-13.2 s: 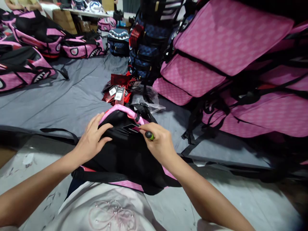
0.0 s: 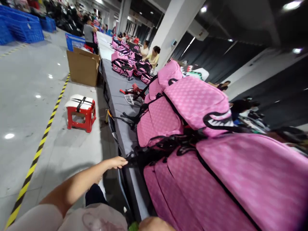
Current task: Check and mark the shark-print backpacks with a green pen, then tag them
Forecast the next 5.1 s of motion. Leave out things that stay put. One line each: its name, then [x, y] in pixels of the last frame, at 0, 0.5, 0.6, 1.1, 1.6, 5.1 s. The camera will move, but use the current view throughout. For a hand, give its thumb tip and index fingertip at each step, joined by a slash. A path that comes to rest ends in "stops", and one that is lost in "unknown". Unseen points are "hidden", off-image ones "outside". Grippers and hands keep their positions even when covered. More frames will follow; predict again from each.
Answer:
green pen: hidden hidden [124, 95] [134, 89] [141, 90] [131, 76]
blue checkered shark backpack: hidden hidden hidden [161, 78] [161, 78] [130, 70]

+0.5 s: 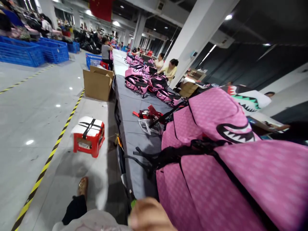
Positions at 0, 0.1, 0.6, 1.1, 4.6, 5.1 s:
green pen: hidden [138, 172] [151, 122] [158, 117] [145, 94] [136, 85]
blue checkered shark backpack: hidden hidden [184, 96] [184, 96] [143, 86] [142, 87]

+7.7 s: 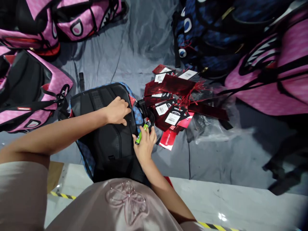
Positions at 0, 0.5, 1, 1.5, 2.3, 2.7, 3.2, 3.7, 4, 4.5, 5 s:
green pen: [142, 134] [147, 127] [144, 124] [139, 112] [132, 108] [131, 110] [128, 109] [132, 109] [134, 109] [136, 111] [146, 142]
blue checkered shark backpack: [107, 132] [105, 130] [101, 124] [101, 123] [106, 124] [106, 124] [106, 123] [106, 121] [107, 121] [107, 121] [116, 124]
left hand: [126, 124]/[125, 114] [125, 124]/[125, 121] [127, 123]/[127, 124] [129, 125]/[126, 118] [127, 124]/[124, 120] [127, 124]/[124, 120] [127, 124]/[125, 120] [128, 125]/[124, 120] [128, 125]/[125, 120] [127, 124]/[124, 120] [115, 105]/[110, 98]
right hand: [135, 135]/[139, 127] [142, 126]/[141, 121] [135, 121]/[137, 123] [129, 113]/[135, 117] [127, 114]/[131, 112] [126, 114]/[131, 113] [125, 114]/[128, 112] [127, 115]/[132, 113] [127, 114]/[131, 113] [131, 116]/[135, 116] [145, 142]/[136, 138]

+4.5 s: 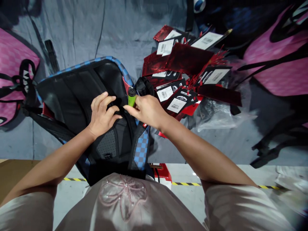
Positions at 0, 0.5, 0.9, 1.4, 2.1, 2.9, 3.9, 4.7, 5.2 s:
green pen: [132, 98] [145, 138] [133, 135] [98, 123] [97, 138] [103, 134] [97, 115] [99, 119] [97, 121]
blue checkered shark backpack: [94, 116] [106, 118] [104, 143] [88, 147] [101, 141] [100, 142] [101, 143] [100, 140] [99, 139]
left hand: [121, 117]/[116, 111] [102, 92]/[94, 81] [91, 129]/[87, 129] [69, 113]/[73, 104] [88, 119]/[87, 82] [90, 116]/[88, 86] [82, 114]/[78, 83] [84, 113]/[76, 83] [83, 113]/[75, 84]
right hand: [125, 107]/[131, 105] [145, 138]/[133, 134] [126, 136]/[120, 135] [87, 122]/[86, 116] [92, 138]/[86, 136] [100, 133]/[94, 129] [89, 117]/[93, 116] [93, 123]/[89, 120] [91, 122]/[87, 120]

